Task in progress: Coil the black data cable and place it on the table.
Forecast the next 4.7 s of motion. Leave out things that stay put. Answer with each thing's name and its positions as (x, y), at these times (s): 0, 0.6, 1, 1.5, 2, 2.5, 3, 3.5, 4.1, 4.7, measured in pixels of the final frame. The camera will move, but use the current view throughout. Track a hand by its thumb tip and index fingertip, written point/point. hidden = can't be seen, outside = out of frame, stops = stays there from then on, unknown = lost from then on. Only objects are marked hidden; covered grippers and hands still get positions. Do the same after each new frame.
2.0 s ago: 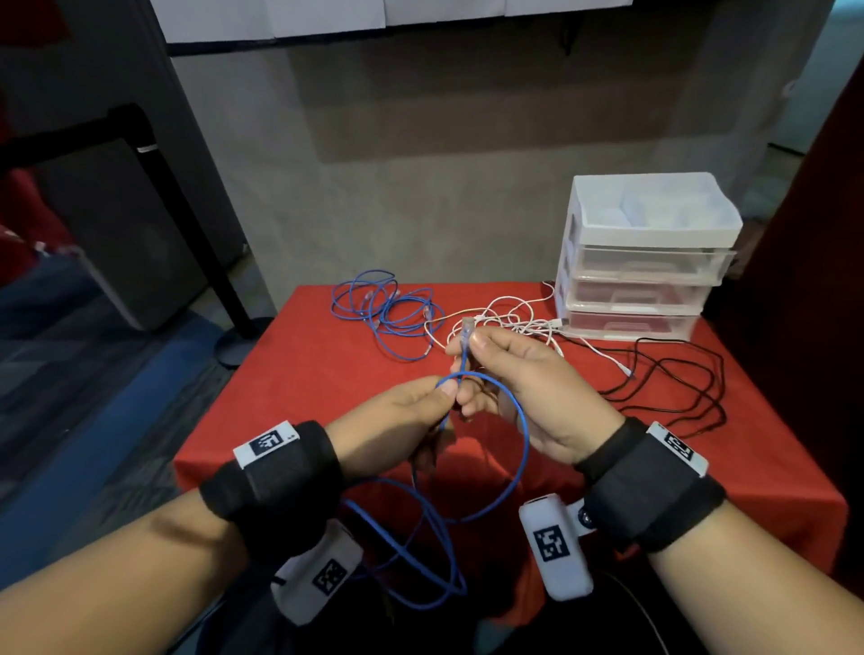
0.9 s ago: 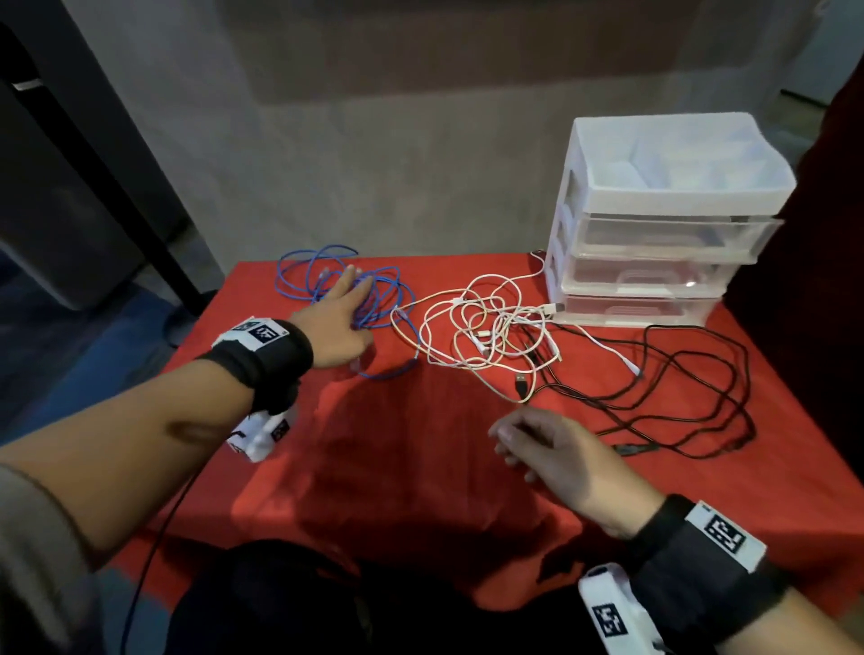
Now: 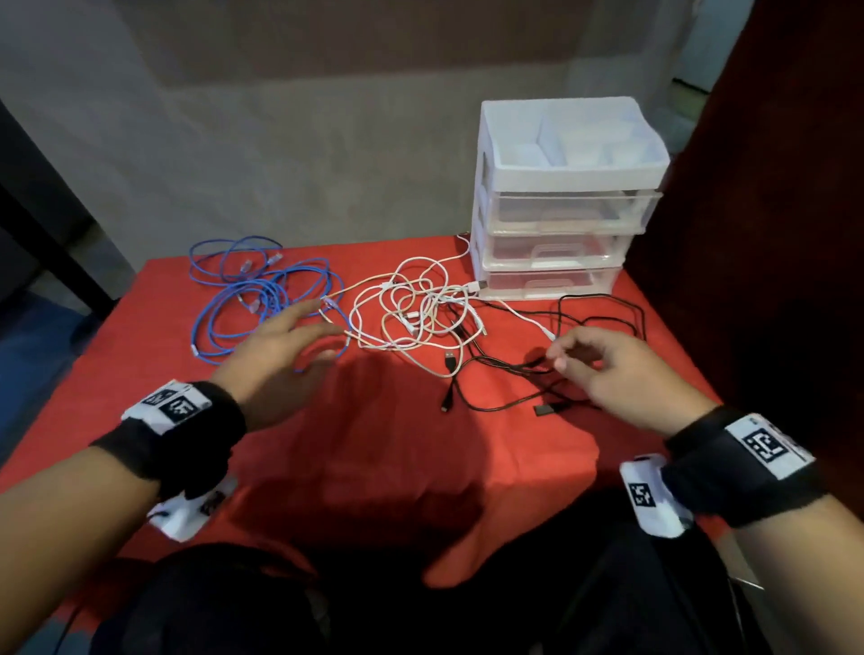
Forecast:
long black data cable: (574, 344) (598, 360) (541, 405) (572, 379) (575, 296) (542, 313) (510, 246) (467, 170) (555, 232) (600, 257)
left hand: (332, 354)/(343, 335) (466, 422)/(472, 398) (389, 392)/(408, 418) (415, 501)/(420, 516) (556, 382)/(560, 362) (418, 320)/(407, 345) (366, 334)/(348, 362) (315, 275)/(324, 287) (290, 373)/(277, 392) (332, 408)/(313, 422)
right hand: (556, 365)/(551, 363) (517, 407)/(504, 402) (503, 431)/(507, 433) (532, 430)/(520, 395) (583, 281)/(545, 286) (603, 294)/(611, 207) (733, 161)/(732, 207) (578, 279)/(603, 194) (713, 164)/(697, 228) (705, 234)/(680, 297)

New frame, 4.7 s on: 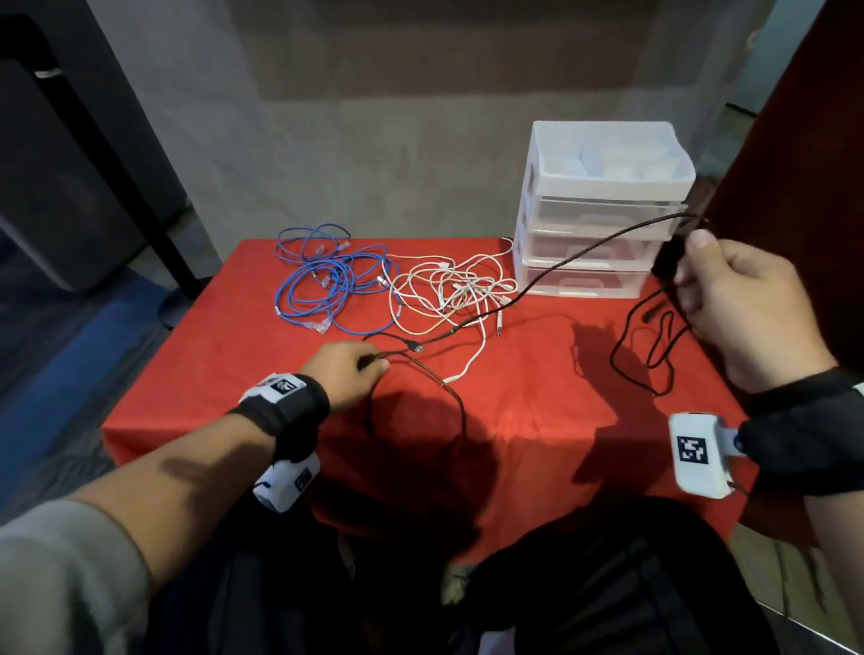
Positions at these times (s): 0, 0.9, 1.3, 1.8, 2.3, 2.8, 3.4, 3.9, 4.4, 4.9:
long black data cable: (621, 250) (562, 347) (542, 324) (503, 359) (468, 362) (467, 379) (468, 398) (475, 421) (453, 410) (450, 417)
left hand: (385, 362)/(369, 372) (534, 311)/(542, 307) (424, 344)/(435, 354) (391, 365)/(406, 387) (421, 372)/(437, 405) (366, 332)/(382, 357) (451, 378)/(473, 413) (466, 410)/(460, 411) (460, 412)/(448, 402) (446, 406)/(447, 388)
right hand: (701, 227)/(680, 278) (543, 236)/(540, 296) (602, 261)/(603, 315) (555, 271)/(584, 240) (488, 364)/(476, 364) (440, 426)/(455, 446) (476, 392)/(454, 375) (472, 390)/(465, 392) (467, 386)/(469, 395) (453, 390)/(458, 400)

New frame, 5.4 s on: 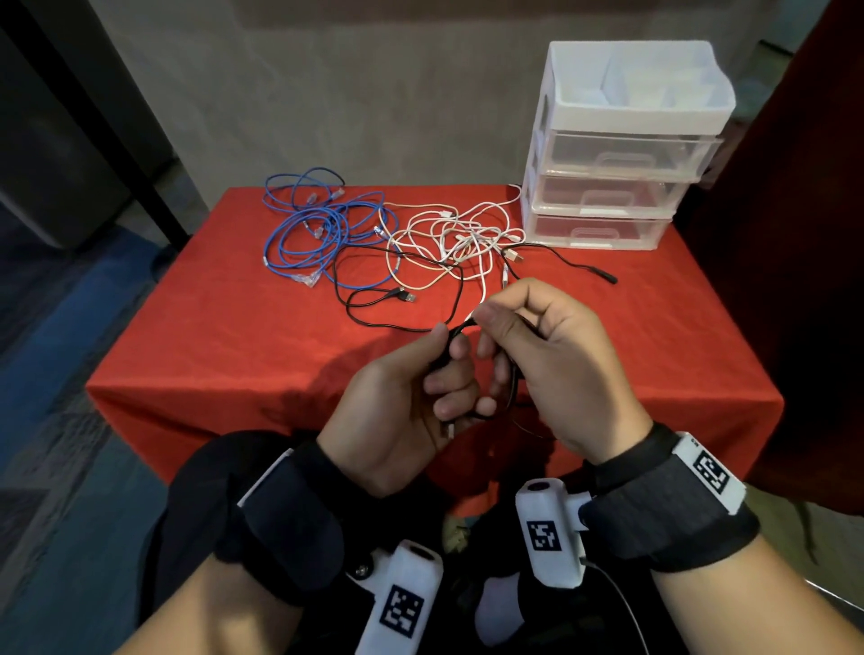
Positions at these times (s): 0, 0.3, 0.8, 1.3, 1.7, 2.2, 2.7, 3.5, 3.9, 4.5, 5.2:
long black data cable: (479, 371) (458, 367) (396, 334) (444, 372) (394, 317) (463, 389) (425, 338) (342, 298) (454, 380) (412, 376) (427, 353)
left hand: (451, 325)/(461, 352) (432, 335)/(443, 344) (342, 289)/(348, 298) (437, 348)/(459, 377) (363, 271)/(383, 283) (453, 342)/(456, 377) (414, 300)/(433, 283) (328, 267)/(313, 273) (444, 352)/(448, 384) (372, 325)/(380, 353) (385, 327)/(411, 348)
right hand: (482, 312)/(484, 329) (478, 315)/(480, 331) (453, 438)/(445, 446) (489, 305)/(514, 307) (444, 393)/(441, 405) (475, 337)/(482, 341) (449, 403)/(459, 416) (507, 382)/(504, 398) (487, 378)/(480, 379) (497, 423)/(491, 421) (432, 365)/(434, 329)

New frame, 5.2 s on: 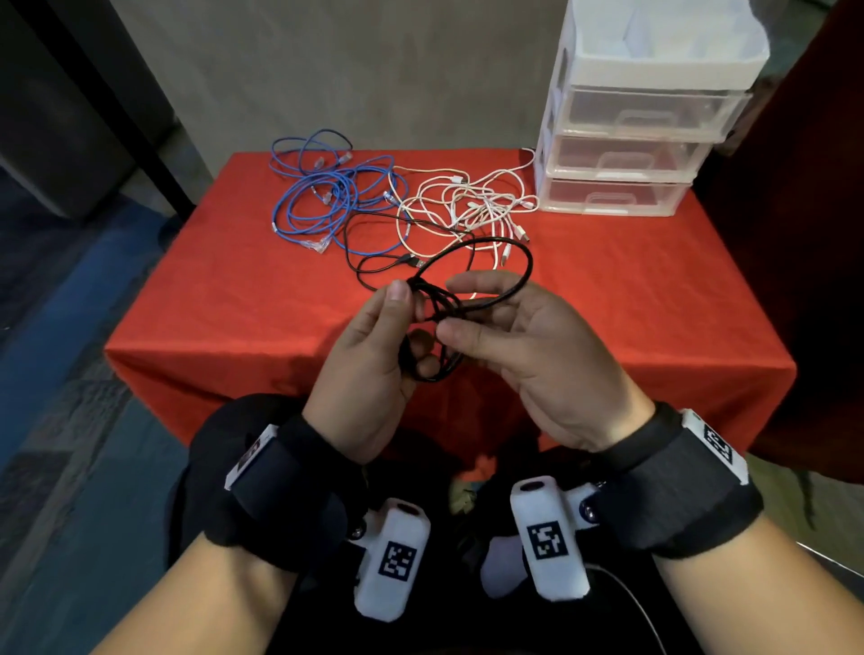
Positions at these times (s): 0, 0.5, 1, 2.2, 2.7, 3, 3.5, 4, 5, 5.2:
long black data cable: (443, 313) (466, 322) (479, 327) (430, 298) (457, 319) (443, 312) (441, 311) (448, 350) (476, 357) (476, 356)
left hand: (401, 288)/(427, 309) (427, 285)/(446, 318) (443, 293)/(460, 333) (395, 263)/(417, 283) (427, 288)/(445, 310) (412, 285)/(446, 303) (408, 280)/(428, 288) (437, 290)/(446, 292) (463, 303)/(473, 320) (467, 296)/(468, 309)
right hand: (448, 325)/(449, 291) (472, 337)/(458, 293) (470, 329)/(475, 326) (505, 349)/(513, 345) (522, 290)/(528, 282) (493, 301)/(504, 306) (471, 334)/(486, 312) (463, 347)/(446, 324) (502, 299)/(502, 313) (479, 336)/(483, 331)

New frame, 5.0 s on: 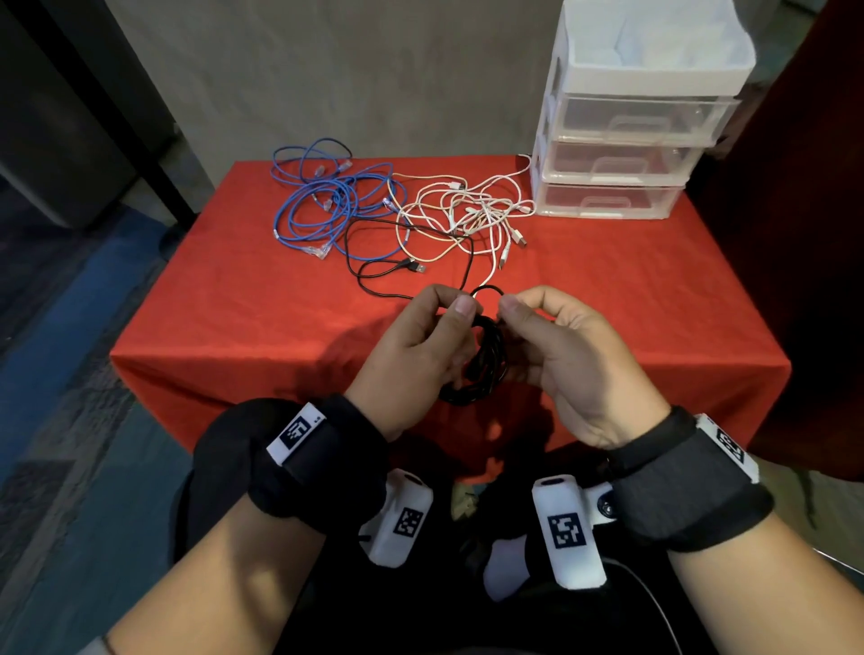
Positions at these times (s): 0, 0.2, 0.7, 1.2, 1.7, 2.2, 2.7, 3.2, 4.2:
long black data cable: (477, 357) (477, 356) (447, 330) (460, 333) (461, 340) (465, 328) (468, 336) (474, 336) (638, 240)
left hand: (463, 304)/(473, 321) (467, 297)/(469, 310) (424, 272)/(430, 282) (427, 284)/(445, 298) (439, 290)/(450, 306) (447, 278)/(457, 284) (439, 288)/(466, 301) (459, 313)/(461, 316) (420, 284)/(411, 275)
right hand: (502, 300)/(502, 314) (479, 336)/(483, 332) (492, 340)/(485, 335) (470, 341)/(478, 310) (475, 338)/(464, 343) (465, 352)/(460, 330) (497, 327)/(488, 333) (499, 341)/(497, 323) (654, 250)/(657, 246)

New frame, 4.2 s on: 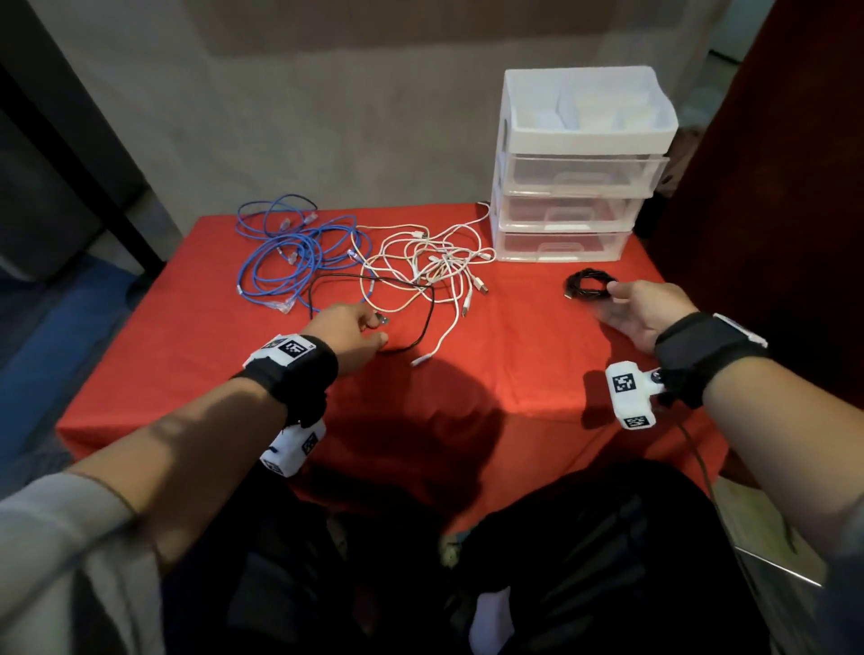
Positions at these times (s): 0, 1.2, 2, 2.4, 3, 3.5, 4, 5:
long black data cable: (590, 285) (567, 311) stops
short black USB cable: (378, 311) (446, 370) (493, 281) (462, 281) (434, 307) (390, 312) (440, 332) (432, 369)
left hand: (383, 335)/(375, 327) (393, 354)/(395, 342) (422, 394)/(429, 384) (525, 430)/(540, 411) (410, 272)/(428, 304) (323, 231)/(340, 263) (399, 304)/(432, 328) (410, 352)/(402, 351)
right hand: (606, 293)/(609, 289) (478, 313)/(467, 305) (590, 209)/(593, 187) (533, 197)/(532, 170) (436, 326)/(421, 315) (434, 357)/(431, 386) (441, 273)/(424, 282) (410, 286)/(415, 299)

